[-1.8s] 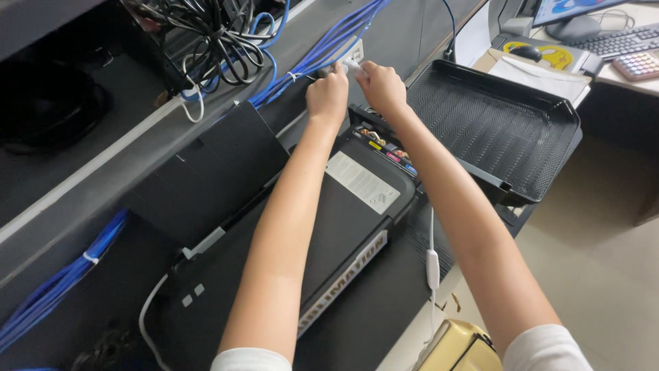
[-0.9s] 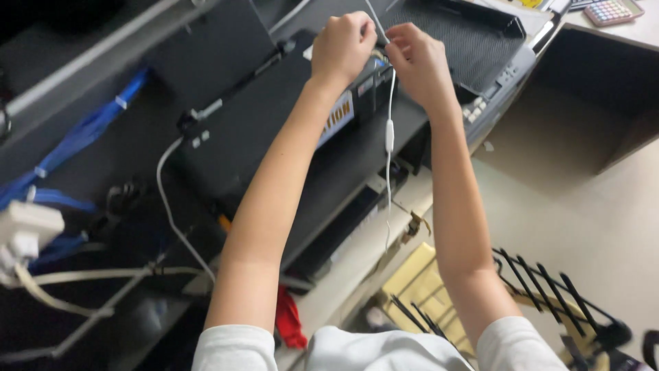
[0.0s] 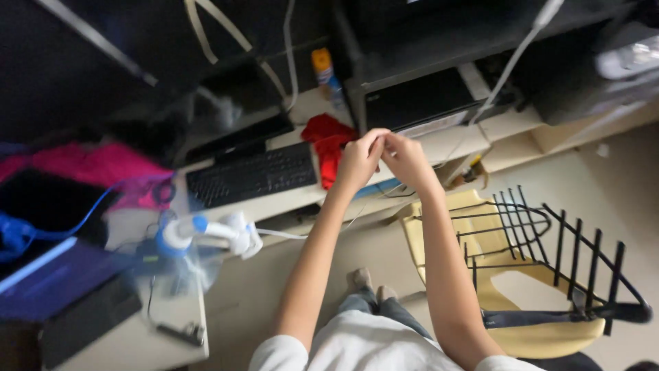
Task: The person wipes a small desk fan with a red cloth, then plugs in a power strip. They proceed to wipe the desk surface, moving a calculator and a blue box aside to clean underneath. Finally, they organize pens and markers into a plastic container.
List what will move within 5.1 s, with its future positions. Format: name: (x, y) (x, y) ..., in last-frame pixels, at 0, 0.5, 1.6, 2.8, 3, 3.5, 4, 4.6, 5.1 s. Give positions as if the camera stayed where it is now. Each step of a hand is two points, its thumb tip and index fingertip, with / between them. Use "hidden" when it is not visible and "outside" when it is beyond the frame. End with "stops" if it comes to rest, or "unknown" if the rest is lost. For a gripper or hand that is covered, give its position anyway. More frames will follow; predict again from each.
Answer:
white power cord with inline switch: (484, 108) (431, 164) (431, 169) (500, 81) stops
red cloth: (327, 142) (327, 142) (323, 136) (384, 293) (408, 358) outside outside outside outside
left hand: (384, 139)/(389, 133) (319, 201)/(314, 192) (318, 203)/(320, 201) (361, 269)/(370, 260) (401, 310)/(411, 307) outside outside outside outside/(639, 281)
right hand: (381, 148)/(380, 137) (322, 205)/(317, 195) (322, 159)/(327, 147) (404, 290)/(405, 274) (412, 352)/(426, 320) outside outside outside outside

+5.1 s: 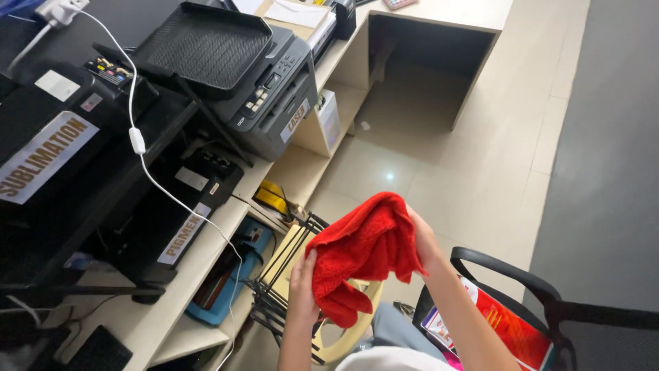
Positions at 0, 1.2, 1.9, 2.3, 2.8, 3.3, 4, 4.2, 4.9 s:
red cloth: (362, 253) (415, 107) (450, 50) (476, 20) outside outside outside outside outside
left hand: (310, 254)/(313, 246) (372, 112)/(377, 114) (443, 32)/(440, 51) outside outside outside outside outside (479, 8)/(468, 1)
right hand: (405, 203)/(387, 201) (438, 77)/(422, 78) (456, 42)/(458, 14) (484, 32)/(479, 18) outside outside outside outside outside

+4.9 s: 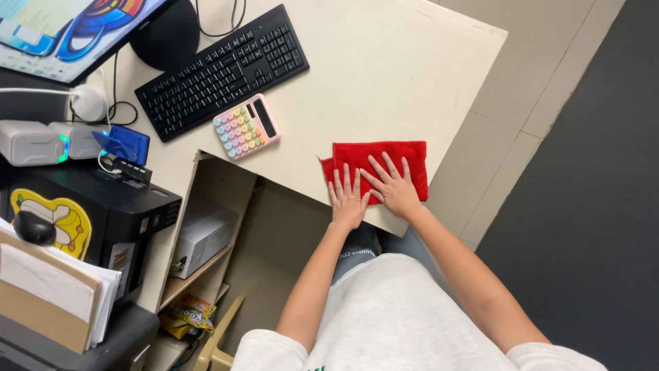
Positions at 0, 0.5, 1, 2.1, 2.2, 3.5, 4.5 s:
red cloth: (377, 170) (358, 97) (378, 158) (428, 130) (422, 147) (320, 180) (331, 196)
left hand: (370, 194)/(356, 168) (348, 121)/(337, 94) (366, 179)/(355, 155) (411, 158)/(411, 133) (407, 175)/(409, 151) (308, 196)/(290, 184) (271, 185)/(270, 178)
right hand: (369, 191)/(362, 168) (346, 115)/(341, 92) (366, 174)/(364, 151) (419, 140)/(420, 121) (416, 158)/(416, 142) (311, 190)/(299, 166) (320, 204)/(312, 185)

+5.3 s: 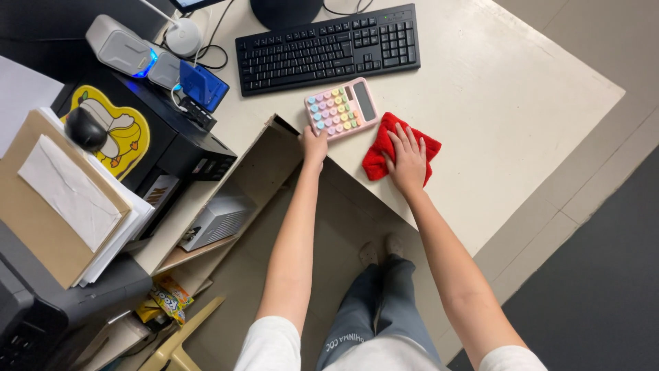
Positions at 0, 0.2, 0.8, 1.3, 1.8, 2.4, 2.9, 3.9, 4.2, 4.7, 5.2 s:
red cloth: (402, 150) (398, 153) (307, 163) (146, 187) (194, 166) (234, 93) (219, 74) (223, 209) (200, 213) (158, 268) (175, 239)
pink calculator with pastel keys: (342, 109) (343, 118) (136, 198) (52, 222) (64, 222) stops
blue plastic phone stand: (204, 87) (204, 87) (204, 87) (204, 87) (204, 87) (204, 86) (125, 94) (128, 142) stops
left hand: (326, 131)/(316, 127) (331, 138)/(328, 136) (138, 240)/(141, 228) (72, 250)/(77, 244) (158, 143)/(162, 137) (215, 87)/(219, 83) (101, 99)/(101, 86) (132, 226)/(138, 221) (177, 266)/(182, 261) (159, 288)/(140, 285) (181, 252)/(163, 238)
right hand: (385, 153)/(390, 131) (382, 158)/(388, 134) (310, 160)/(302, 145) (161, 187)/(135, 164) (188, 156)/(184, 142) (230, 80)/(227, 72) (213, 58)/(209, 52) (219, 203)/(206, 187) (194, 220)/(176, 211) (152, 277)/(132, 273) (171, 241)/(162, 232)

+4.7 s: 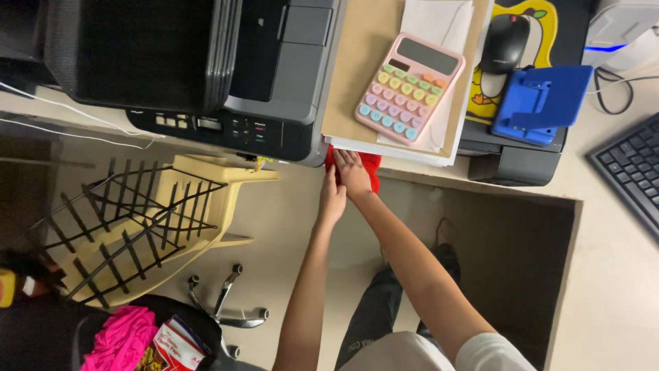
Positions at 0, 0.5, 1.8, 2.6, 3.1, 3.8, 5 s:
red cloth: (353, 167) (406, 180) (428, 189) (590, 228) (544, 189) (570, 207) (594, 181)
black USB hub: (540, 122) (540, 122) (540, 122) (540, 122) (540, 122) (551, 124) (580, 119)
left hand: (342, 184)/(332, 163) (398, 193)/(400, 168) (422, 190)/(423, 171) (560, 236)/(581, 211) (582, 173)/(562, 144) (580, 157)/(572, 135) (602, 145)/(591, 130)
right hand: (340, 166)/(335, 147) (400, 176)/(403, 160) (430, 188)/(432, 167) (572, 233)/(594, 204) (522, 178)/(528, 155) (550, 204)/(550, 186) (565, 176)/(583, 150)

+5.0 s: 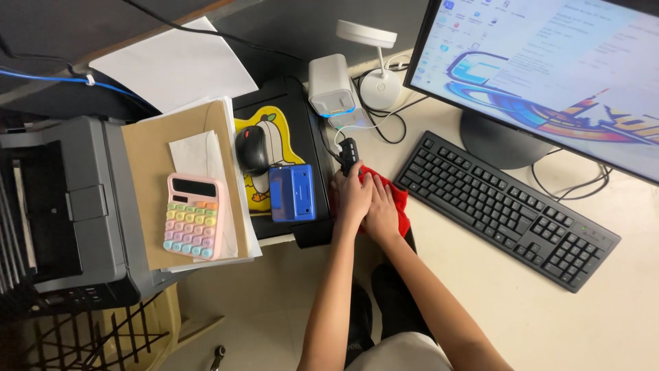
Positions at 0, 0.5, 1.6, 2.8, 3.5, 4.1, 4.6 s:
red cloth: (381, 201) (372, 152) (427, 240) (455, 275) outside outside (567, 346)
black USB hub: (349, 156) (343, 152) (349, 172) stops
left hand: (368, 174)/(360, 162) (368, 176)/(357, 160) (407, 257)/(410, 232) (439, 274)/(457, 250) outside (476, 370)/(497, 350) (545, 340)/(571, 317)
right hand: (358, 205)/(363, 179) (345, 160)/(358, 131) (415, 238)/(426, 217) (450, 277)/(470, 263) outside outside/(509, 367) (563, 349)/(591, 338)

